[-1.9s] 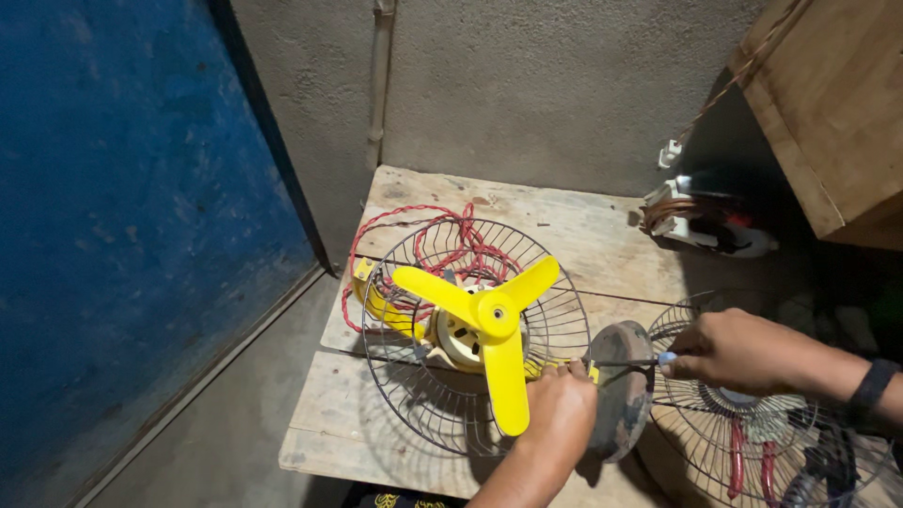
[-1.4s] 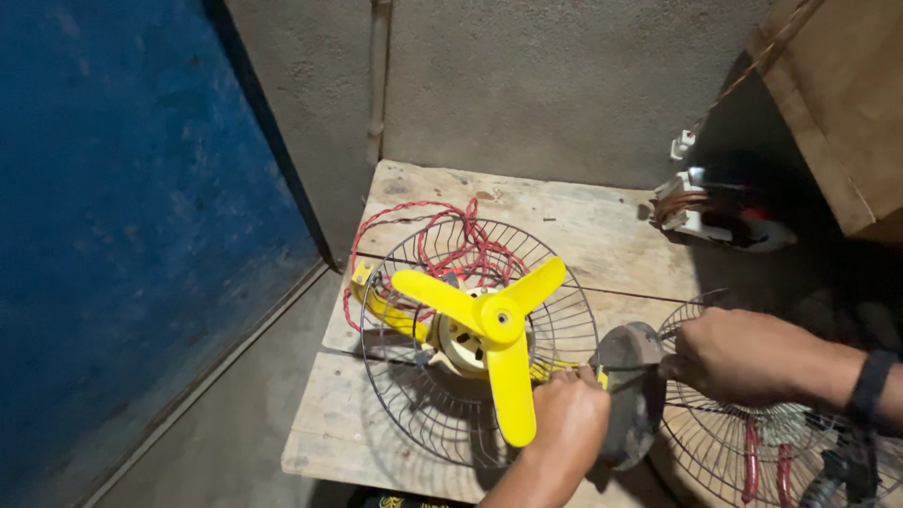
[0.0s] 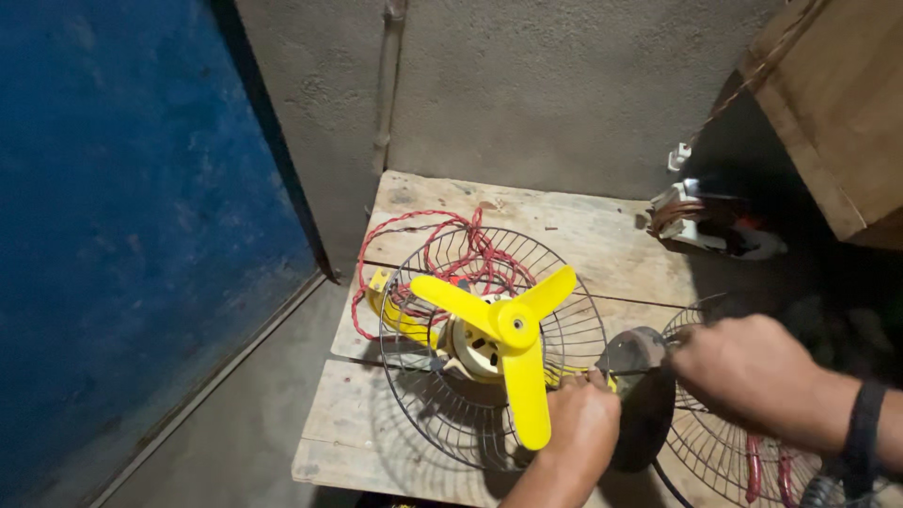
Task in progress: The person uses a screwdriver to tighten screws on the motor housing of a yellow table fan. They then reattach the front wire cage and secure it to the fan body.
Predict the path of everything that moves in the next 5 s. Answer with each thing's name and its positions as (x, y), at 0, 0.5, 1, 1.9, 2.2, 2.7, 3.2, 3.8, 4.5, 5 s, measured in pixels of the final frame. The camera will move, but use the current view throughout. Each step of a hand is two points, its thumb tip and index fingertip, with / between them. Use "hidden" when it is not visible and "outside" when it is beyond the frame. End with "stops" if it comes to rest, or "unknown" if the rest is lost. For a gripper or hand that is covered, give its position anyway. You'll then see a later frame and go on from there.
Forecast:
right hand: (700, 373)/(708, 374) (700, 384)/(697, 362) (690, 383)/(701, 389) (694, 396)/(722, 409) (677, 375)/(721, 392) (719, 394)/(727, 374) (687, 363)/(716, 399) (710, 403)/(694, 376) (722, 399)/(725, 391) (666, 375)/(695, 385)

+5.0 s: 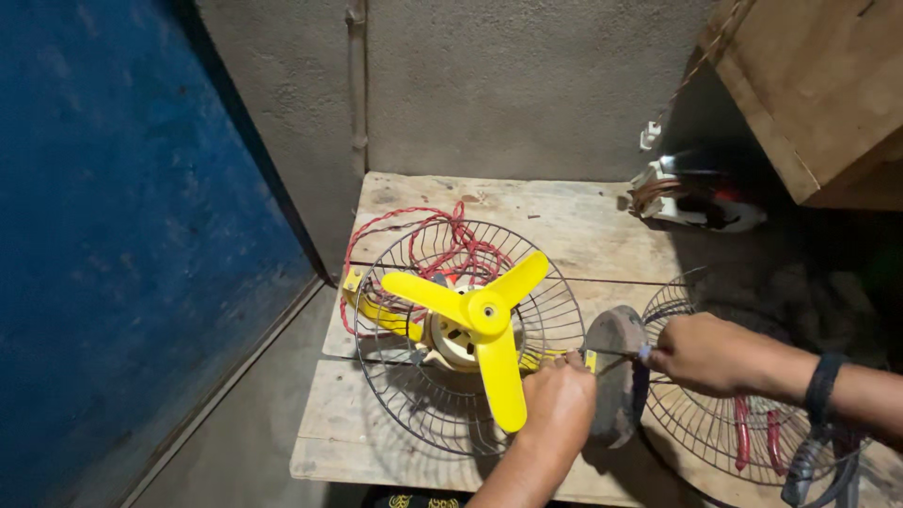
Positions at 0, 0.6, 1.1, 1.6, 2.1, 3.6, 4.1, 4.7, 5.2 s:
blue-handled screwdriver: (645, 356) (653, 360) (648, 362) (655, 357) (640, 356) (654, 350) (642, 343) (638, 335) (640, 347)
right hand: (642, 354)/(673, 362) (657, 371)/(668, 367) (674, 370)/(684, 369) (665, 356)/(694, 386) (681, 366)/(666, 333) (661, 359)/(676, 352) (645, 345)/(679, 339) (661, 333)/(653, 321) (645, 350)/(674, 347)

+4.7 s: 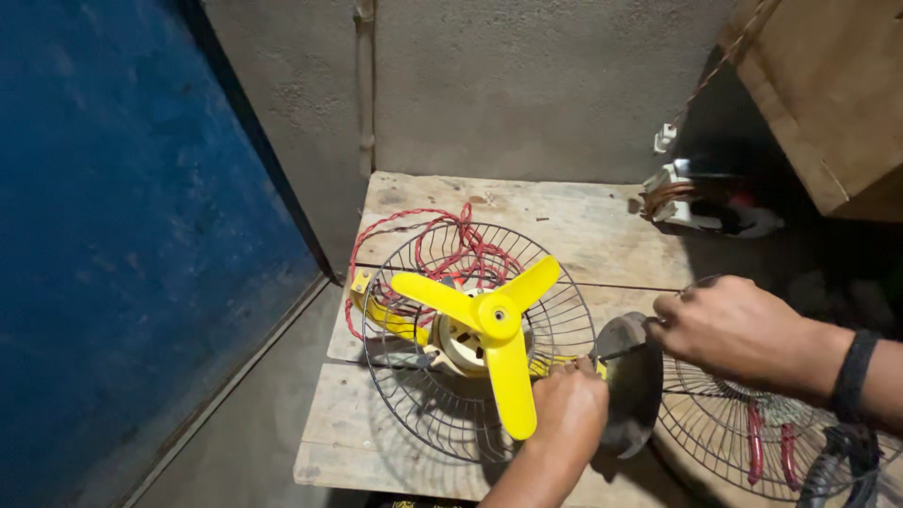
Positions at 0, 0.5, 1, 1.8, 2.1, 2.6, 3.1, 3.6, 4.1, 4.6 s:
blue-handled screwdriver: (652, 343) (654, 355) (657, 356) (660, 353) (663, 352) (657, 364) (656, 352) (669, 378) (667, 372) (663, 373)
left hand: (587, 386)/(581, 371) (583, 385)/(578, 372) (585, 379)/(579, 369) (583, 382)/(577, 368) (582, 378)/(577, 365) (583, 378)/(578, 371) (583, 373)/(577, 367) (582, 369)/(576, 364) (576, 378)/(579, 373) (576, 375)/(576, 368)
right hand: (676, 342)/(668, 329) (659, 358)/(689, 356) (654, 342)/(692, 357) (671, 363)/(714, 358) (689, 331)/(695, 333) (654, 361)/(699, 368) (693, 355)/(655, 333) (676, 388)/(687, 369) (680, 385)/(682, 359) (665, 387)/(673, 366)

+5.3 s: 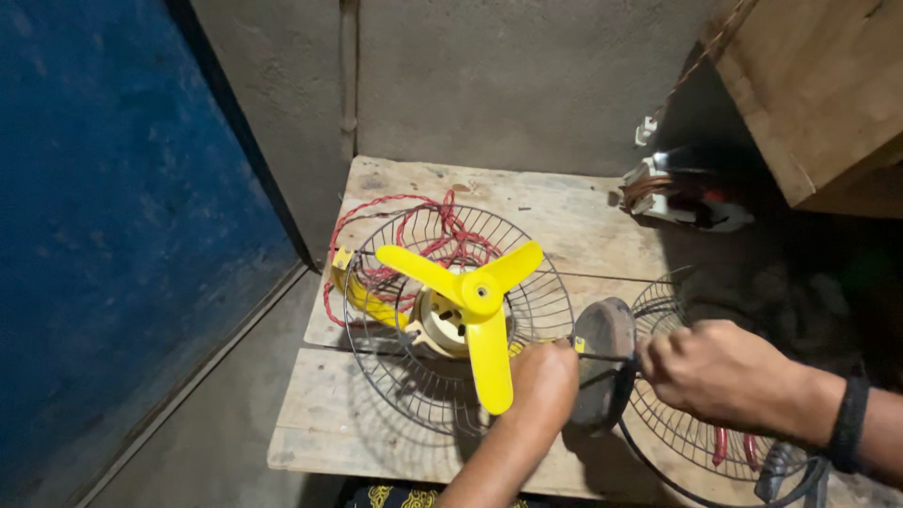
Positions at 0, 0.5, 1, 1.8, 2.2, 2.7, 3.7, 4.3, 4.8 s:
right hand: (663, 366)/(657, 338) (636, 356)/(646, 338) (632, 349)/(655, 354) (636, 354)/(662, 374) (669, 372)/(675, 369) (643, 351)/(672, 369) (646, 369)/(664, 361) (636, 361)/(653, 357) (633, 360)/(655, 340)

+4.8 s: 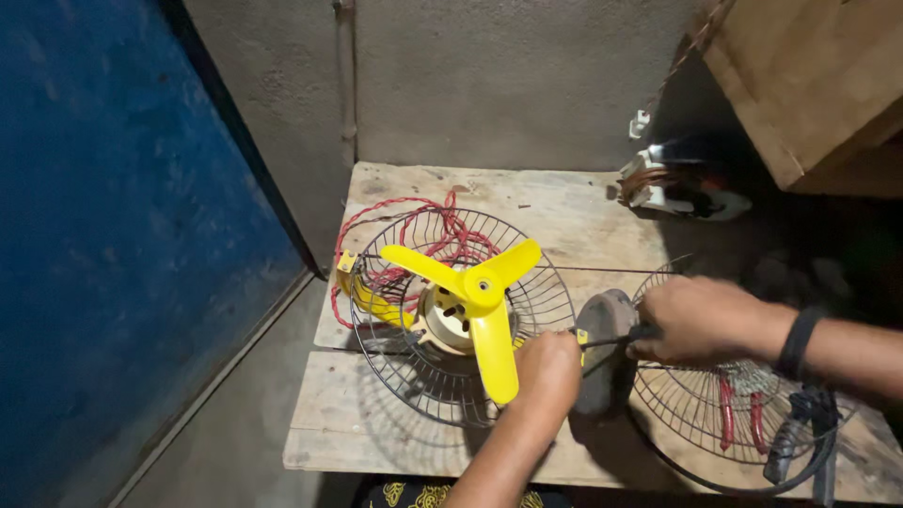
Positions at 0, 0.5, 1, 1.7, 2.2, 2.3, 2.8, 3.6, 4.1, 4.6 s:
blue-handled screwdriver: (635, 337) (612, 348) (638, 349) (636, 337) (640, 338) (642, 344) (624, 340) (628, 343) (638, 344) (638, 341)
right hand: (635, 349)/(656, 329) (649, 356)/(663, 360) (639, 351)/(657, 357) (645, 348)/(651, 340) (636, 335)/(668, 361) (649, 339)/(678, 369) (650, 344)/(665, 338) (641, 345)/(666, 343) (637, 348)/(654, 356) (668, 358)/(677, 353)

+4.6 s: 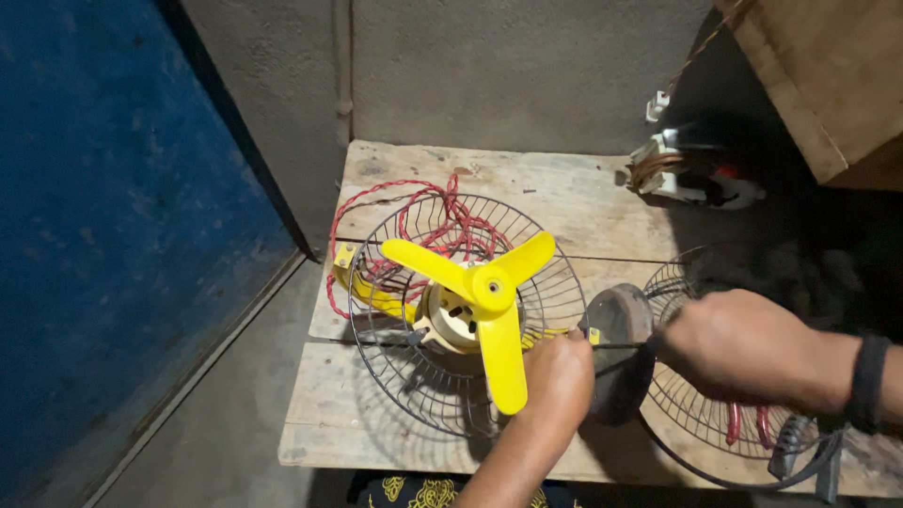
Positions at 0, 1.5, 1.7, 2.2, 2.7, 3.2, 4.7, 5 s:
left hand: (573, 350)/(570, 344) (571, 354)/(569, 347) (567, 362)/(569, 347) (570, 354)/(571, 347) (566, 357)/(568, 349) (568, 356)/(567, 350) (563, 367)/(565, 365) (566, 368)/(567, 367)
right hand: (683, 364)/(692, 358) (651, 350)/(674, 376) (666, 360)/(676, 349) (653, 347)/(674, 370) (689, 364)/(664, 330) (656, 342)/(672, 361) (664, 357)/(673, 357) (676, 368)/(666, 360)

